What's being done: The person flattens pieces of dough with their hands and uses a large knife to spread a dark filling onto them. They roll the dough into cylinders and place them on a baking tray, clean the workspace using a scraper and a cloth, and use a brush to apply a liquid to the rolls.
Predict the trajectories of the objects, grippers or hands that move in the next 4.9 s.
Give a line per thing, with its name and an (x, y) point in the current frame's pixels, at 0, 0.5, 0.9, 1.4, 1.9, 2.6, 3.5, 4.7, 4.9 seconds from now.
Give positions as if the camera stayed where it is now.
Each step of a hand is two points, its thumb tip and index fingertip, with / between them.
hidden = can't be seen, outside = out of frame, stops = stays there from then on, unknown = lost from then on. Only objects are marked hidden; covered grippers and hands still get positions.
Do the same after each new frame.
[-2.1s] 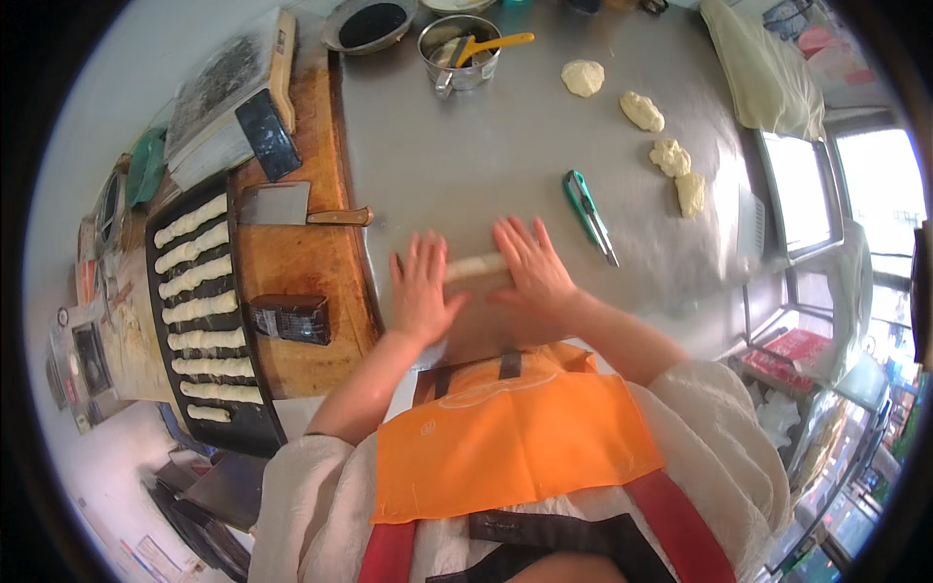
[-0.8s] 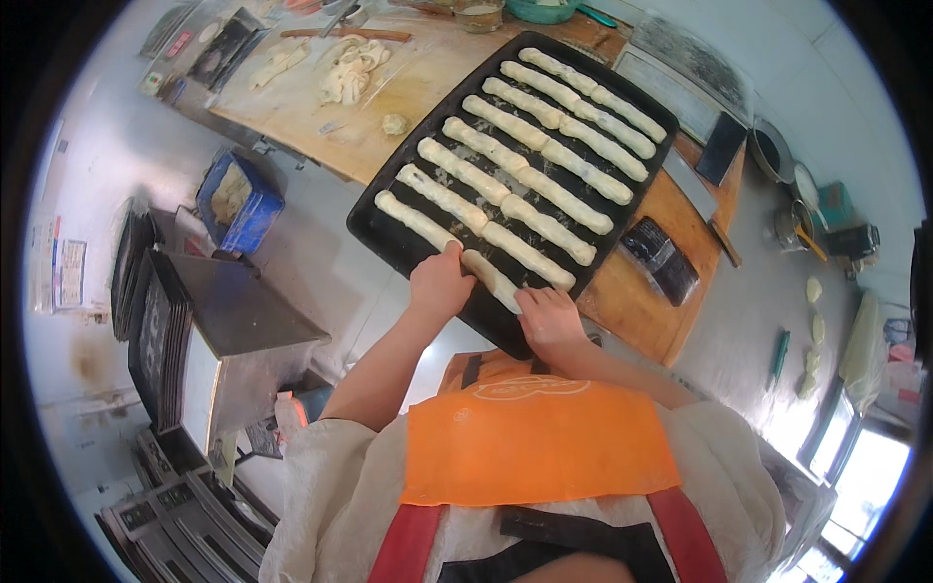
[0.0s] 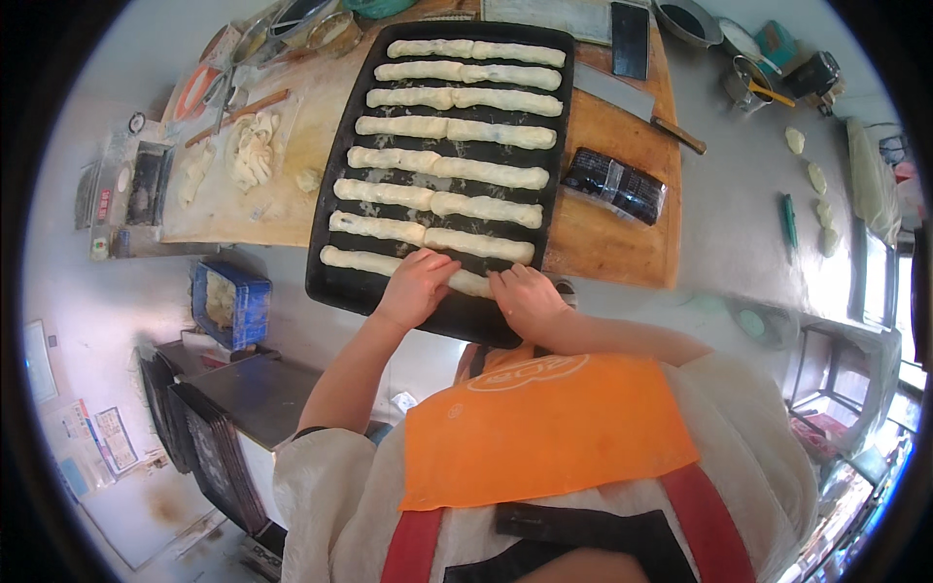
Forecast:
rolled dough cylinder: (362, 261) (362, 261) (378, 253) (381, 256) (380, 257) (365, 259) stops
left hand: (450, 296)/(457, 267) (423, 255)/(426, 223) (352, 258)/(360, 245) (351, 224)/(360, 210) (344, 262)/(349, 239) (436, 282)/(447, 261) (510, 286)/(521, 264) (743, 255)/(747, 237) (737, 261)/(735, 242)
right hand: (505, 303)/(502, 288) (507, 262)/(503, 252) (405, 266)/(404, 257) (420, 235)/(418, 224) (413, 278)/(411, 261) (502, 294)/(498, 274) (587, 312)/(591, 292) (770, 146)/(781, 128) (775, 139)/(773, 120)

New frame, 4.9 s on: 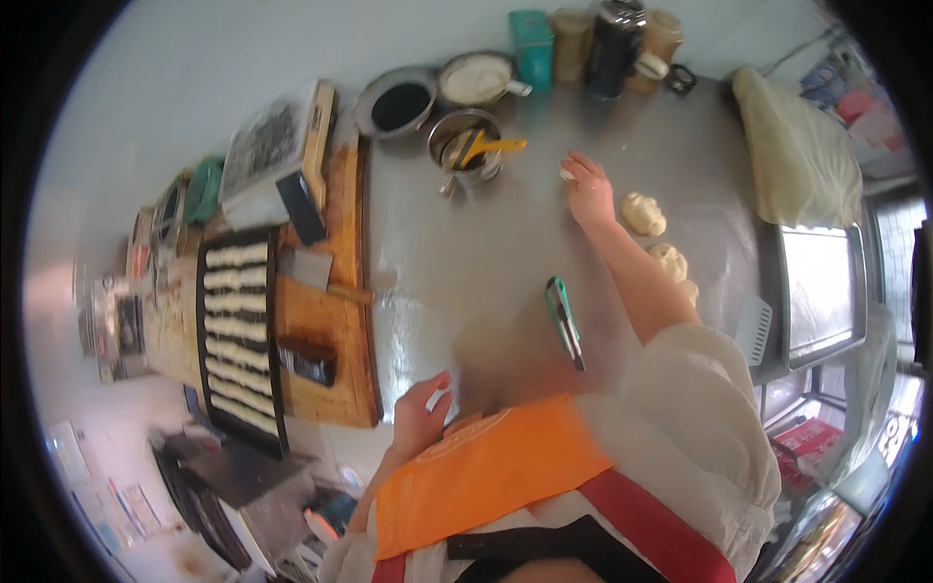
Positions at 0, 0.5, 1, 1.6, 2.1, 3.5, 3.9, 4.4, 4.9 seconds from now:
dough piece shaped into a filled roll: (571, 175) (467, 317) (456, 330) (458, 362) (413, 368) (471, 336) (471, 335) (469, 333) (462, 339)
yellow-handled pastry brush: (484, 146) (484, 146) (484, 146) (475, 130) (504, 304) (467, 120) stops
left hand: (448, 395)/(444, 374) (429, 389)/(429, 371) (460, 331)/(448, 299) (463, 353)/(463, 331) (417, 366)/(425, 343) (467, 395)/(469, 356) (465, 349)/(463, 311) (468, 350)/(453, 307) (460, 406)/(455, 372)
right hand: (568, 183)/(559, 158) (462, 358)/(463, 309) (468, 340)/(463, 308) (481, 120)/(493, 121) (522, 293)/(522, 294) (482, 393)/(480, 350) (477, 364)/(482, 324) (474, 365)/(472, 318) (479, 394)/(467, 366)

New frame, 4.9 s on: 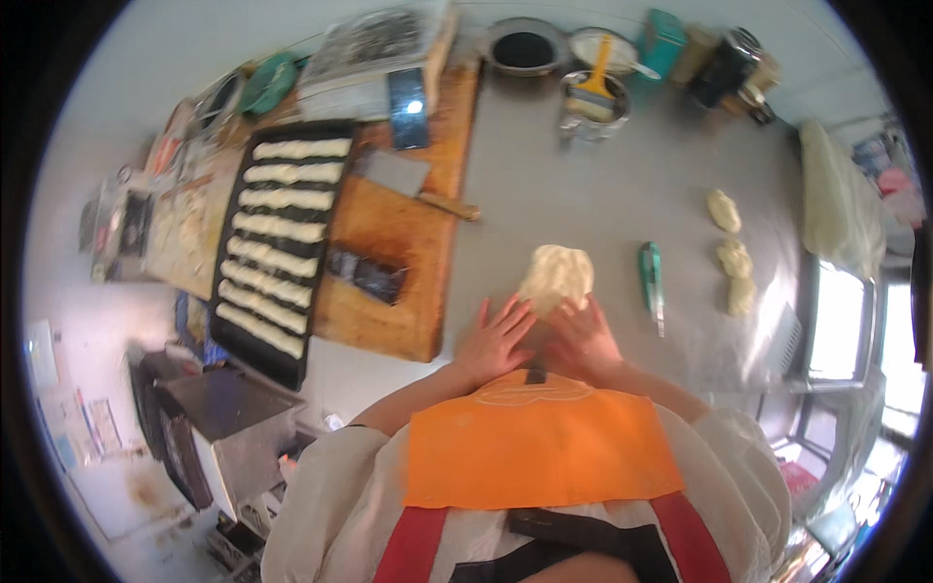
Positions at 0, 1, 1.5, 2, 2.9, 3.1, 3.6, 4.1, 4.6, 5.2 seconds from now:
cleaver with wooden handle: (407, 179) (362, 261) (373, 266) (366, 263) (386, 268) (376, 263) (422, 281) (417, 203) (456, 203) (456, 203)
slice of dark filling: hidden hidden hidden hidden (375, 246) (375, 246) (383, 239) (376, 220) (476, 289) (563, 261)
left hand: (527, 354)/(531, 317) (383, 288)/(367, 266) (383, 293)/(366, 268) (384, 292)/(365, 267) (383, 293)/(366, 266) (383, 292)/(365, 267) (353, 240)/(353, 215) (365, 225)/(363, 215) (437, 278)/(445, 264) (569, 303)/(576, 262)
right hand: (555, 343)/(552, 310) (426, 307)/(441, 297) (435, 315)/(447, 302) (424, 307)/(440, 297) (433, 308)/(453, 298) (427, 303)/(444, 290) (475, 326)/(494, 316) (462, 241)/(468, 221) (488, 281)/(469, 287) (581, 268)/(583, 258)

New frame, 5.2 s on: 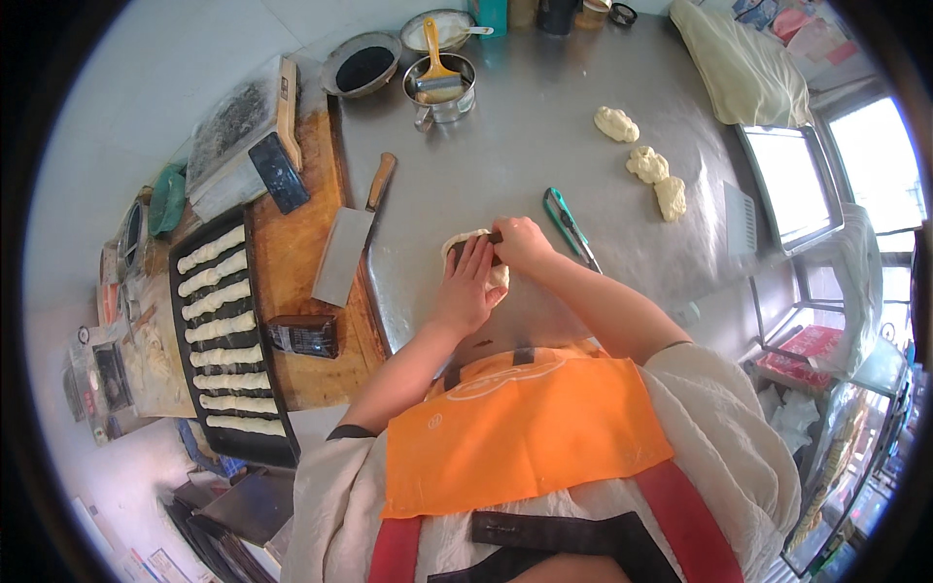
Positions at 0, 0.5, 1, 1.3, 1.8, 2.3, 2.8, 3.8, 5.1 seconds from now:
cleaver with wooden handle: (350, 242) (350, 242) (350, 242) (350, 242) (364, 248) (305, 326) (312, 327) (339, 278) (321, 240)
thin slice of dark filling: hidden hidden hidden hidden hidden hidden (314, 319) (327, 307) (481, 283)
left hand: (497, 284)/(486, 243) (425, 257)/(424, 242) (473, 303)/(456, 263) (341, 335)/(334, 321) (337, 345)/(322, 332) (340, 348)/(327, 337) (345, 350)/(330, 337) (326, 317)/(319, 303) (479, 322)/(480, 285)
right hand: (497, 245)/(496, 235) (470, 287)/(474, 278) (480, 319)/(465, 274) (409, 221)/(392, 191) (427, 213)/(396, 189) (372, 346)/(369, 336) (375, 352)/(373, 338) (402, 309)/(410, 293) (494, 286)/(499, 280)

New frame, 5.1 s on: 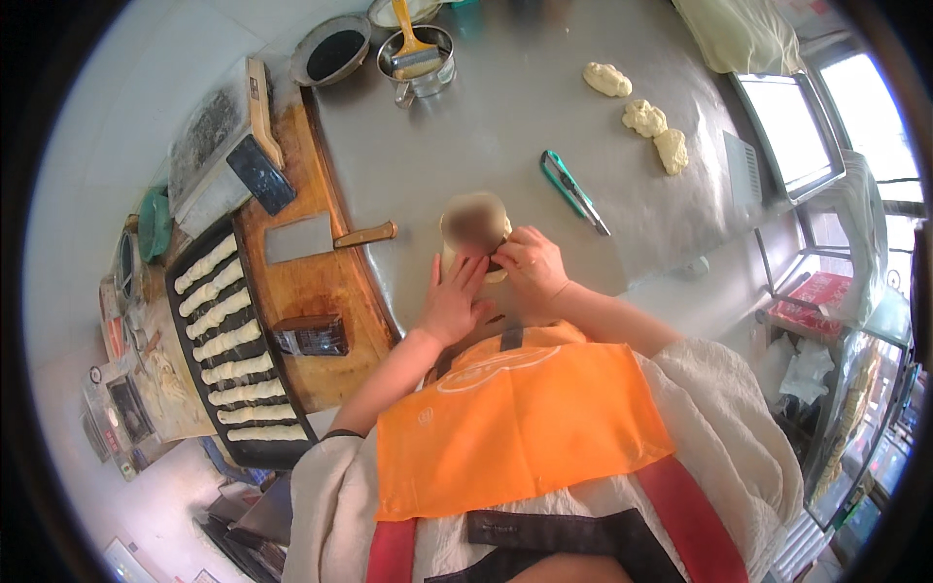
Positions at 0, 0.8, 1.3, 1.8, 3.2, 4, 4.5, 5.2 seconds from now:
dough piece shaped into a filled roll: (475, 236) (476, 235) (477, 231) (463, 228) (467, 235) (446, 286) (479, 234) (483, 249)
left hand: (488, 298)/(484, 260) (470, 291)/(469, 273) (466, 271)/(463, 265) (439, 277)/(442, 270) (491, 270)/(486, 254) (473, 301)/(478, 280) (489, 289)/(488, 276) (502, 301)/(496, 287)
right hand: (499, 259)/(504, 252) (491, 272)/(487, 266) (505, 262)/(504, 252) (459, 248)/(458, 204) (464, 228)/(451, 204) (417, 249)/(398, 209) (456, 238)/(449, 223) (462, 203)/(449, 186)

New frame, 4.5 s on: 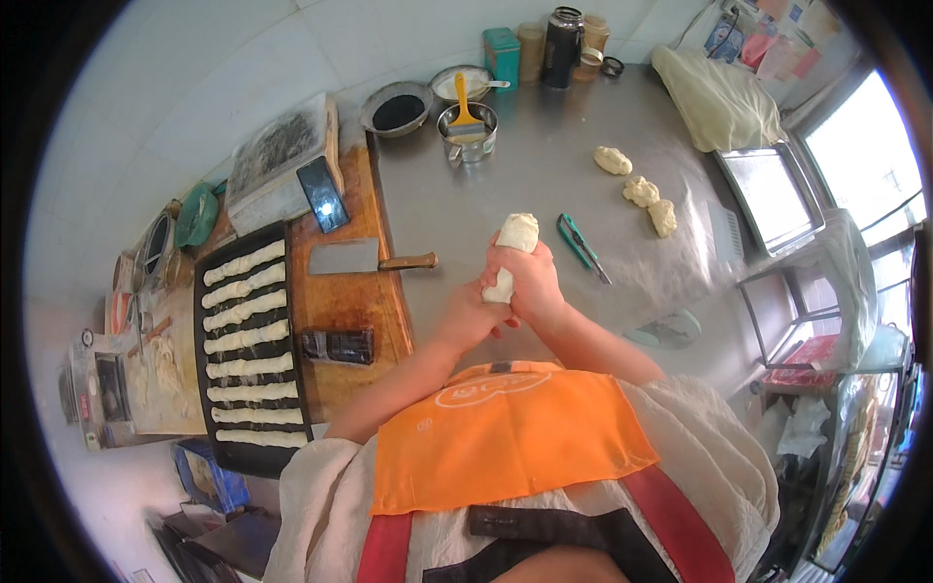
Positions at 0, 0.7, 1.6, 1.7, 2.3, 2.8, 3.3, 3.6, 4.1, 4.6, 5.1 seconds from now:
dough piece shaped into a filled roll: (510, 258) (513, 269) (509, 257) (509, 257) (517, 275) (513, 317) (504, 299) (491, 268) (470, 343) (365, 433) (247, 453)
left hand: (513, 307)/(512, 299) (523, 315)/(518, 306) (507, 306)/(505, 299) (508, 309)/(505, 302) (497, 317)/(484, 300) (518, 346)/(508, 307) (497, 336)/(495, 295) (491, 303)/(477, 263) (442, 341)/(451, 333) (351, 449)/(358, 434) (237, 463)/(228, 442)
right hand: (495, 254)/(489, 245) (503, 226)/(493, 216) (487, 253)/(484, 244) (487, 255)/(483, 246) (524, 230)/(522, 225) (529, 351)/(520, 312) (525, 315)/(510, 284) (501, 273)/(505, 238) (483, 354)/(476, 350) (388, 446)/(394, 432) (270, 465)/(260, 446)

